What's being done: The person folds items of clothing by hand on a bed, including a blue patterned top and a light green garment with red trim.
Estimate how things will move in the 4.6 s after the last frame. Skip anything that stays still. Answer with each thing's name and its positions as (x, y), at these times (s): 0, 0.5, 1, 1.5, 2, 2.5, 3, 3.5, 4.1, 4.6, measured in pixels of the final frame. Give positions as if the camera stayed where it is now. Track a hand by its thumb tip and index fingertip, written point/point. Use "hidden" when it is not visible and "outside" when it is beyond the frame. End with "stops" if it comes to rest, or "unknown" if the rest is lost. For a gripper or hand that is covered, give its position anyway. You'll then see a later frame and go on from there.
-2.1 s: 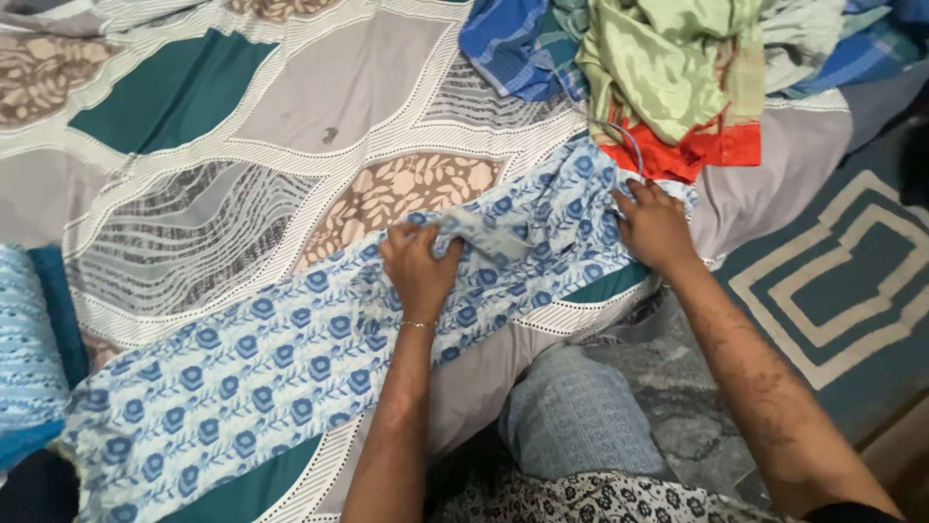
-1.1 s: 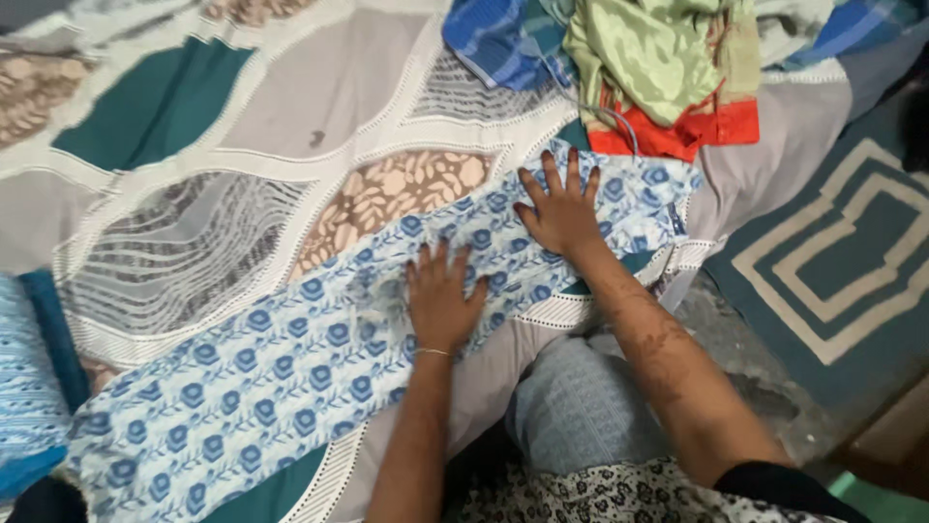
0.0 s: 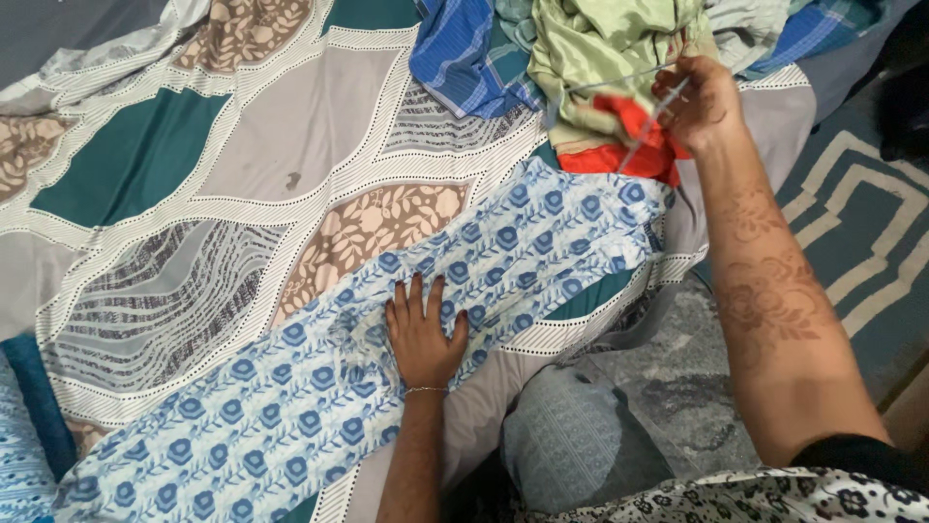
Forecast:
blue floral patterned top: (370, 337) (370, 341) (367, 345) (373, 334) (370, 340) (373, 335) (369, 342) (312, 388) (307, 387) (295, 390)
left hand: (461, 314)/(437, 278) (460, 313)/(436, 277) (465, 315)/(435, 283) (370, 317)/(358, 306) (471, 294)/(458, 261) (472, 293)/(459, 259) (497, 301)/(458, 257) (397, 275)/(424, 256) (422, 310)/(424, 287) (447, 292)/(427, 256)
right hand: (677, 61)/(673, 67) (455, 201)/(441, 195) (398, 323)/(381, 306) (583, 215)/(600, 185) (539, 206)/(545, 152) (574, 219)/(577, 194) (612, 206)/(628, 197) (443, 285)/(454, 255) (468, 256)/(484, 204) (433, 281)/(431, 233)

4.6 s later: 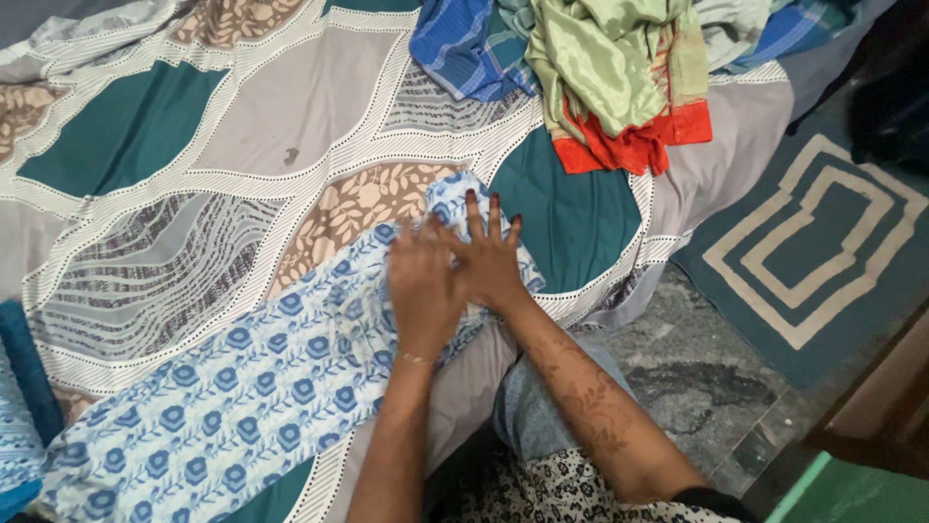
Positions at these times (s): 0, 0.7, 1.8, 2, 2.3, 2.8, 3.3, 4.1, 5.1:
blue floral patterned top: (298, 363) (310, 360) (301, 380) (307, 373) (312, 376) (312, 371) (264, 384) (335, 345) (369, 322)
left hand: (452, 270)/(434, 235) (489, 283)/(454, 233) (372, 333)/(333, 306) (397, 320)/(362, 283) (398, 320)/(368, 284) (387, 314)/(360, 282) (313, 320)/(311, 301) (328, 322)/(315, 328) (335, 337)/(312, 309)
right hand: (436, 263)/(436, 216) (490, 248)/(496, 208) (394, 322)/(381, 300) (386, 303)/(368, 269) (384, 302)/(369, 261) (447, 288)/(451, 275) (385, 304)/(368, 288) (391, 319)/(399, 282) (361, 331)/(338, 301)

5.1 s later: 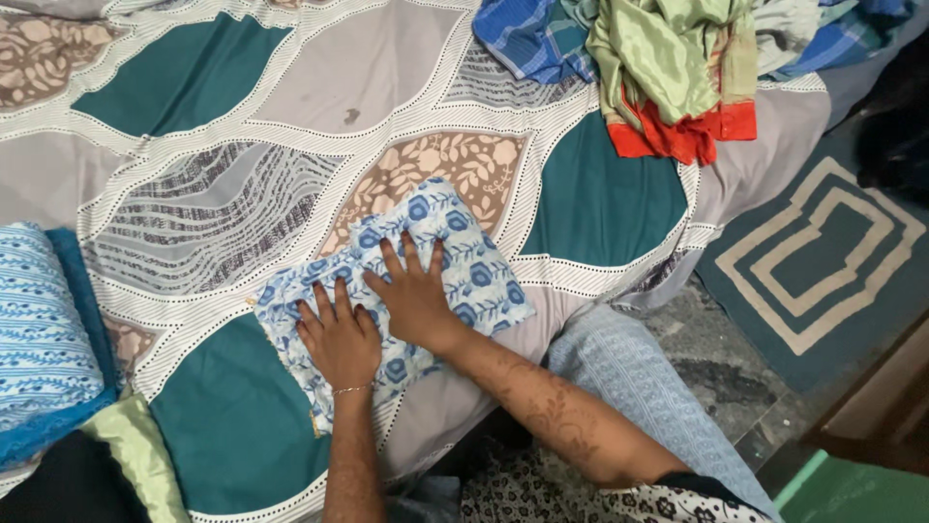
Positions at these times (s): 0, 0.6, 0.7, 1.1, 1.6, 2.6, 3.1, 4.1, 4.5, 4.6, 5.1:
blue floral patterned top: (392, 298) (393, 304) (393, 301) (394, 296) (392, 304) (395, 303) (314, 365) (294, 356) (294, 356) (293, 364) (302, 354)
left hand: (361, 309)/(339, 280) (375, 297)/(365, 267) (388, 295)/(377, 265) (406, 298)/(382, 269) (405, 303)/(383, 256) (395, 304)/(382, 278) (276, 343)/(268, 328) (292, 313)/(251, 288) (271, 354)/(231, 337) (284, 363)/(245, 347) (280, 354)/(238, 339)
right hand: (389, 304)/(368, 273) (386, 307)/(379, 267) (392, 277)/(385, 255) (392, 272)/(396, 231) (396, 293)/(396, 245) (452, 227)/(448, 218) (317, 346)/(315, 301) (337, 441)/(309, 401) (299, 368)/(293, 344) (285, 367)/(269, 333) (331, 338)/(342, 305)

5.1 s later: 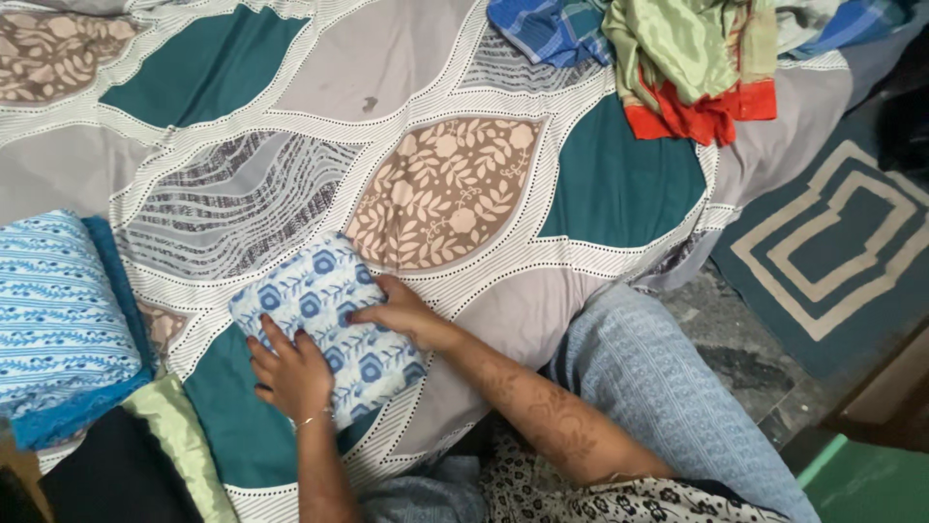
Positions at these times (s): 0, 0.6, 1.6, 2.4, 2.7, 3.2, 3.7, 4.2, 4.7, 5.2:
blue floral patterned top: (328, 328) (343, 319) (46, 269) (41, 257) (51, 277) stops
light green garment with red trim: (690, 61) (690, 61) (690, 61) (690, 61) (690, 61) (690, 61) (690, 61) (690, 61) (714, 12) (708, 23)
left hand: (303, 334)/(264, 319) (276, 317)/(259, 303) (180, 378)/(189, 338) (208, 337)/(209, 303) (189, 331)/(193, 294) (245, 316)/(244, 297) (376, 324)/(359, 302) (393, 329)/(371, 308) (407, 327)/(397, 303) (416, 322)/(403, 299)
right hand: (353, 316)/(363, 286) (399, 316)/(375, 307) (114, 246)/(103, 252) (11, 296)/(16, 226) (6, 294)/(12, 221) (231, 272)/(232, 228) (524, 267)/(521, 236) (521, 246)/(520, 230) (641, 124)/(664, 109) (617, 131)/(629, 118)

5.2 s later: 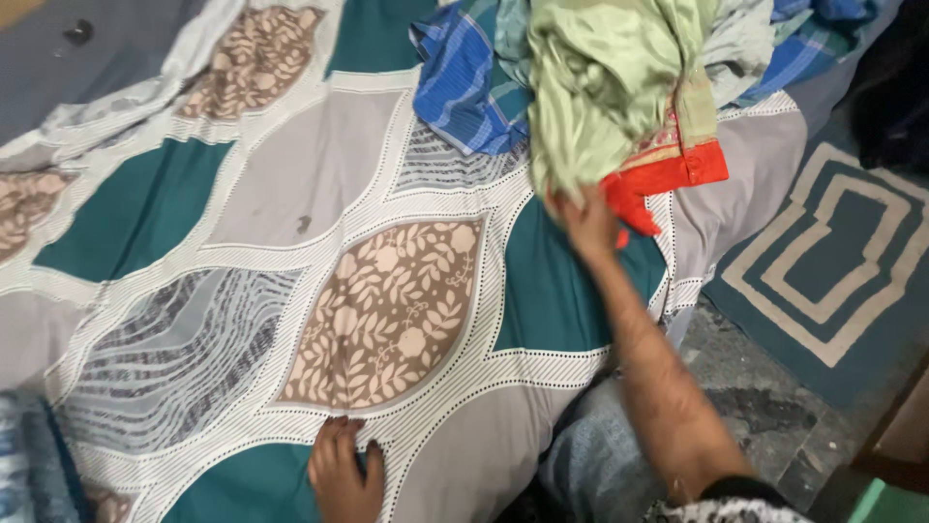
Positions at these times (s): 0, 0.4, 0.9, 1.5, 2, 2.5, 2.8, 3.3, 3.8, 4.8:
light green garment with red trim: (621, 102) (553, 199) (477, 305) (434, 335) (407, 382) (412, 347) (410, 362) (405, 378) (395, 377) (397, 336)
left hand: (374, 443)/(357, 421) (363, 412)/(353, 393) (404, 416)/(397, 383) (272, 441)/(271, 417) (395, 455)/(393, 419) (260, 471)/(237, 438) (347, 475)/(335, 427) (416, 452)/(385, 405) (353, 439)/(323, 397) (175, 492)/(168, 483)
right hand: (562, 199)/(573, 181) (429, 319)/(424, 296) (433, 351)/(421, 319) (515, 257)/(566, 200) (447, 405)/(414, 351) (542, 229)/(557, 203) (547, 257)/(550, 226) (459, 339)/(462, 257) (472, 290)/(446, 273) (537, 222)/(543, 182)

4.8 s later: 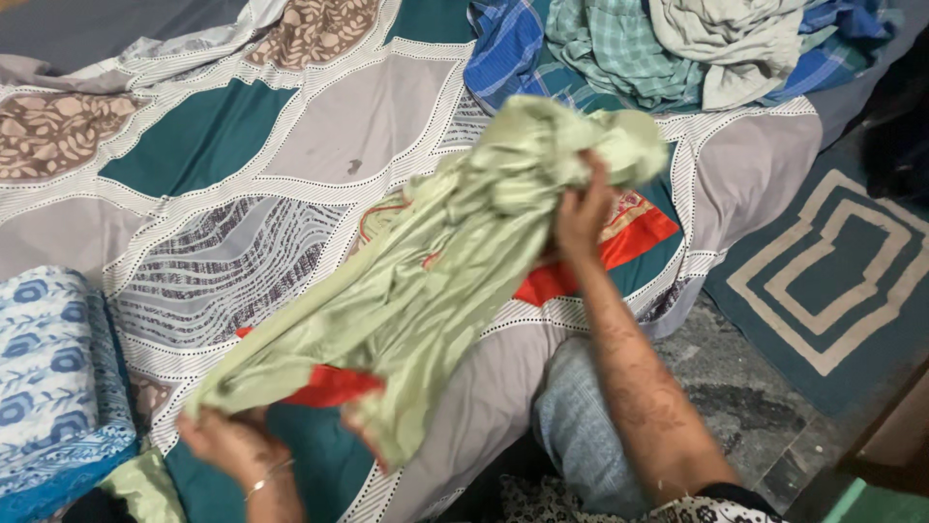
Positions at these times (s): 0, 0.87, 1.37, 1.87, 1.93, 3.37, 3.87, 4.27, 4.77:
light green garment with red trim: (450, 261) (460, 271) (444, 285) (444, 281) (445, 278) (443, 281) (416, 283) (436, 280) (437, 272)
left hand: (218, 399)/(211, 392) (367, 362)/(355, 350) (288, 370)/(280, 372) (371, 367)/(351, 367) (379, 367)/(360, 365) (385, 373)/(346, 327) (370, 350)/(362, 333) (312, 343)/(326, 343) (335, 344)/(333, 331)
right hand: (573, 193)/(584, 155) (523, 261)/(507, 235) (589, 203)/(587, 189) (474, 323)/(473, 254) (475, 322)/(470, 264) (528, 240)/(564, 194) (476, 258)/(468, 213) (510, 198)/(532, 153) (473, 297)/(472, 249)

